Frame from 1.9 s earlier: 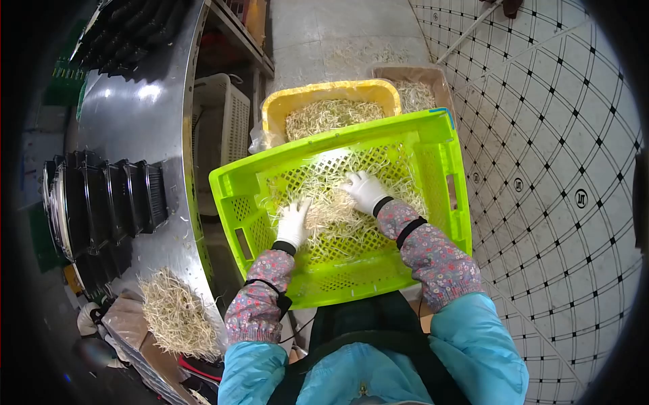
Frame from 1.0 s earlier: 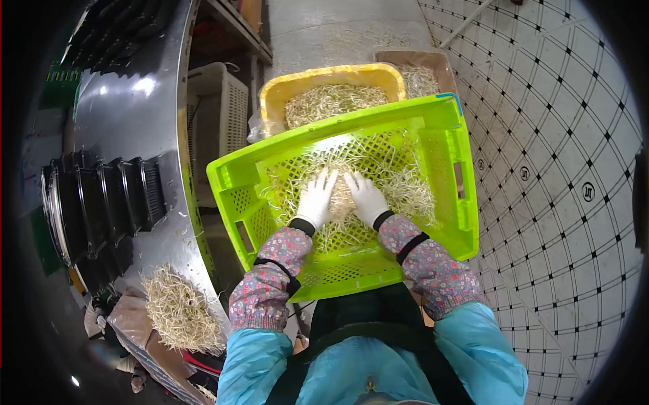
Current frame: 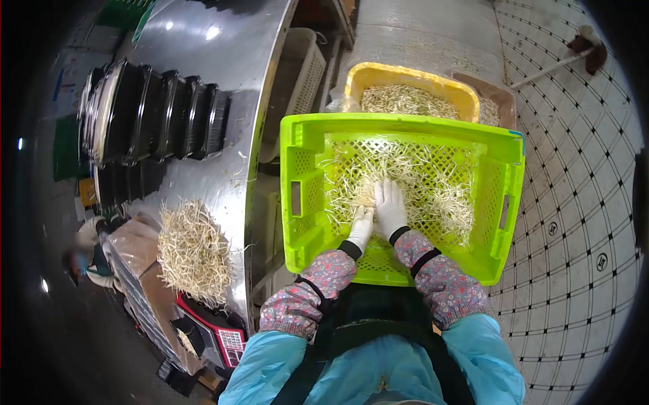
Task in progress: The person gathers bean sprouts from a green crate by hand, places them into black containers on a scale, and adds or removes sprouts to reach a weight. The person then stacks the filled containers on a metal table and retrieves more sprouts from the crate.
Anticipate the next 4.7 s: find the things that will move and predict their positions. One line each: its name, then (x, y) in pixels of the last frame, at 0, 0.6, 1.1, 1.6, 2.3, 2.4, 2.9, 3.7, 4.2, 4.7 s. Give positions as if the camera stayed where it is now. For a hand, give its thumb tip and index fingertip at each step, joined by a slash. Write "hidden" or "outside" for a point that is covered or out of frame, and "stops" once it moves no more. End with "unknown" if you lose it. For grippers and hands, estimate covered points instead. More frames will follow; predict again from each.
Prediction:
black plastic tray: hidden (229, 374) (229, 374) (228, 378) (222, 383) (201, 389) (222, 331) (198, 346) (220, 379) (231, 367)
handful of bean sprouts: (375, 194) (391, 195) (390, 199) (328, 205) (222, 287) (213, 288) (190, 354) (191, 374) (212, 394) (223, 381)
left hand: (369, 210)/(364, 206) (327, 276)/(334, 264) (216, 357)/(211, 351) (238, 383)/(239, 386) (227, 390)/(227, 391) (211, 397)/(209, 397) (219, 358)/(216, 357) (213, 376)/(206, 375) (235, 397)/(227, 397) (242, 385)/(239, 388)
right hand: (372, 216)/(379, 183) (399, 180)/(389, 187) (387, 205)/(383, 183) (311, 196)/(310, 186) (213, 289)/(214, 272) (206, 291)/(207, 274) (202, 358)/(180, 336) (204, 373)/(195, 371) (184, 388)/(174, 384) (191, 354)/(186, 348)

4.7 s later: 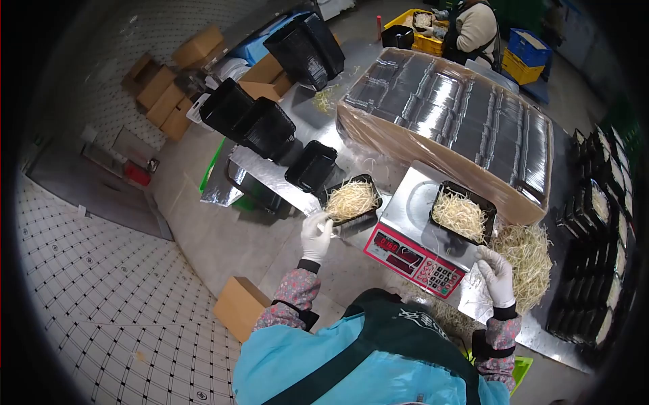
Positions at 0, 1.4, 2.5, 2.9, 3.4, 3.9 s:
black plastic tray: (352, 200) (364, 187) (364, 196) (364, 196) hidden hidden
black plastic tray: (311, 166) (311, 166) (318, 157) (372, 183) stops
handful of bean sprouts: (351, 200) (371, 185) (368, 190) hidden hidden hidden
left hand: (330, 224)/(325, 216) (378, 195)/(367, 174) (329, 184)/(328, 178) (385, 203)/(387, 186) (427, 298)/(437, 269) (465, 357)/(486, 347)
right hand: (480, 265)/(481, 249) (470, 299)/(478, 289) (466, 320)/(470, 314) (466, 332)/(471, 328) (436, 324)/(440, 315) outside

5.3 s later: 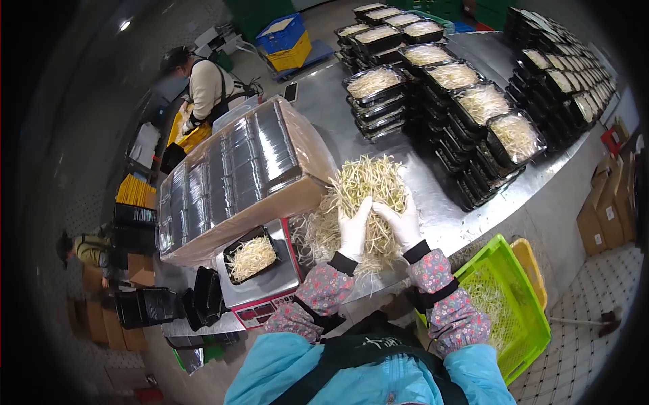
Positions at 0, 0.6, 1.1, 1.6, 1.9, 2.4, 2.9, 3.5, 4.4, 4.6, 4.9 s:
green perforated plastic crate: (489, 309) (489, 309) (489, 309) (489, 309) (487, 323) (508, 335) (511, 345) (522, 362) (519, 358) (508, 349) (520, 363)
large bunch of bean sprouts: (369, 194) (502, 314) (498, 334) (500, 330) (490, 326) (510, 339) (513, 351) (527, 360) (518, 355) (514, 358) (521, 357)
left hand: (369, 201)/(358, 189) (504, 317)/(506, 303) (475, 308)/(479, 298) (474, 304)/(477, 287) (464, 276)/(454, 278) (494, 271)/(488, 274) (499, 293)/(493, 294) (506, 322)/(500, 320) (511, 318)/(503, 314) (499, 296)/(489, 297) (512, 319)/(502, 316)
right hand: (377, 206)/(392, 183) (513, 328)/(526, 313) (523, 361)/(531, 356) (521, 358)/(532, 357) (508, 382)/(500, 384) outside outside outside outside outside outside

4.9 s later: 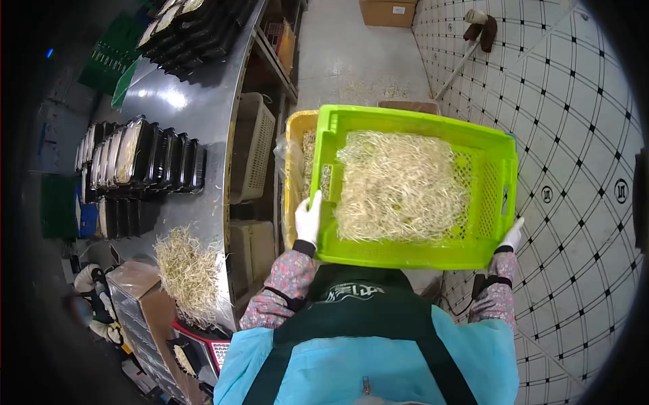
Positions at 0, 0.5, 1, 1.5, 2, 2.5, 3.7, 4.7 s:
green perforated plastic crate: (412, 187) (414, 192) (410, 199) (402, 197) (402, 194) (393, 198) (386, 195) (339, 202)
large bunch of bean sprouts: (398, 186) (406, 193) (402, 202) (402, 201) (406, 200) (395, 201) (375, 199) (353, 201)
left hand: (317, 194)/(315, 199) (304, 198)/(317, 211) (298, 202)/(310, 214) (291, 204)/(301, 216) (288, 202)/(299, 207) (275, 208)/(291, 220) (277, 207)/(288, 214) (257, 219)/(247, 218)
right hand: (522, 217)/(503, 219) (530, 213)/(508, 216) (523, 206)/(503, 212) (519, 214)/(500, 219) (520, 210)/(503, 219) (509, 218)/(493, 230) (506, 202)/(485, 206) (434, 210)/(432, 214)

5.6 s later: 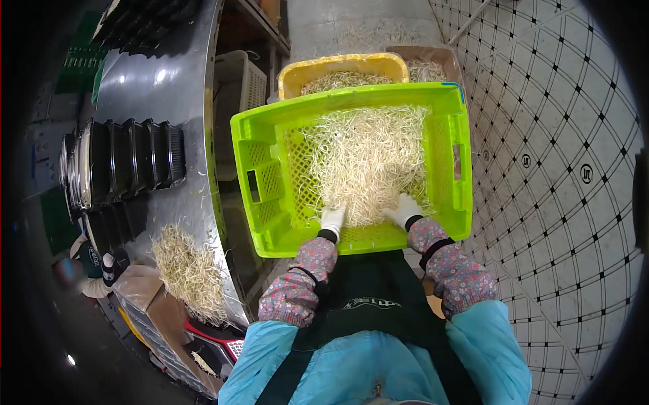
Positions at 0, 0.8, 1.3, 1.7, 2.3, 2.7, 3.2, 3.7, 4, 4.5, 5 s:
large bunch of bean sprouts: (367, 165) (362, 156) (362, 157) (367, 156) (364, 155) (363, 159) (347, 161) stops
handful of bean sprouts: hidden hidden hidden hidden hidden (362, 163) (347, 172) (368, 160) (371, 156) (299, 201) (205, 262)
left hand: (345, 202)/(332, 206) (332, 162)/(322, 165) (352, 194)/(342, 193) (348, 186)/(351, 148) (329, 189)/(343, 176) (338, 187)/(325, 183) (329, 188)/(329, 186) (310, 241)/(311, 229) (286, 294)/(284, 281) (247, 394)/(250, 398) (253, 397)/(254, 398)
right hand: (384, 212)/(401, 200) (372, 153)/(390, 144) (363, 158)/(368, 130) (376, 188)/(365, 149) (388, 156)/(393, 137) (362, 162)/(380, 124) (346, 186)/(345, 154) (371, 161)/(358, 152) (377, 168)/(367, 140) (305, 203)/(290, 182) (204, 269)/(186, 252)

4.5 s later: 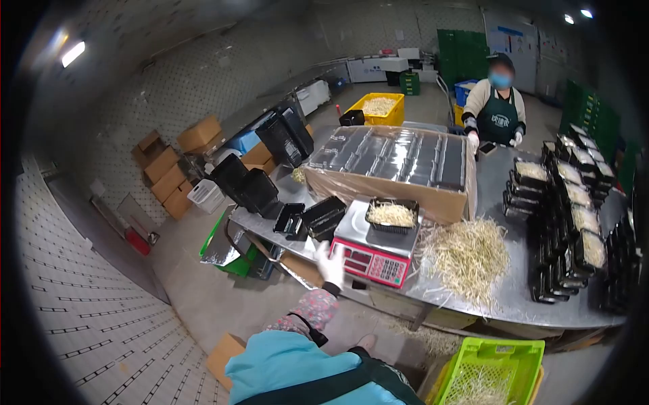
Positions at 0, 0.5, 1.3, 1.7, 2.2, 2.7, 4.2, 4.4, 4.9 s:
black plastic tray: (324, 217) (319, 212) (456, 269) (449, 280) (452, 281) (453, 276) (452, 280) (445, 272) (325, 196)
handful of bean sprouts: (492, 384) (511, 326) (453, 265) (451, 278) (451, 279) (455, 275) (448, 276) (442, 270) (324, 196)
left hand: (342, 247)/(330, 241) (302, 216)/(298, 215) (444, 261)/(447, 248) (447, 283)/(452, 264) (447, 283)/(449, 262) (447, 268)/(450, 246) (431, 277)/(434, 267) (425, 268)/(432, 256) (309, 214)/(309, 203)
right hand: (506, 399)/(519, 394) (508, 323)/(522, 312) (449, 270)/(452, 255) (441, 278)/(445, 267) (446, 288)/(451, 268) (486, 279)/(501, 260) (443, 281)/(451, 265) (451, 263)/(457, 245) (463, 230)/(464, 221)

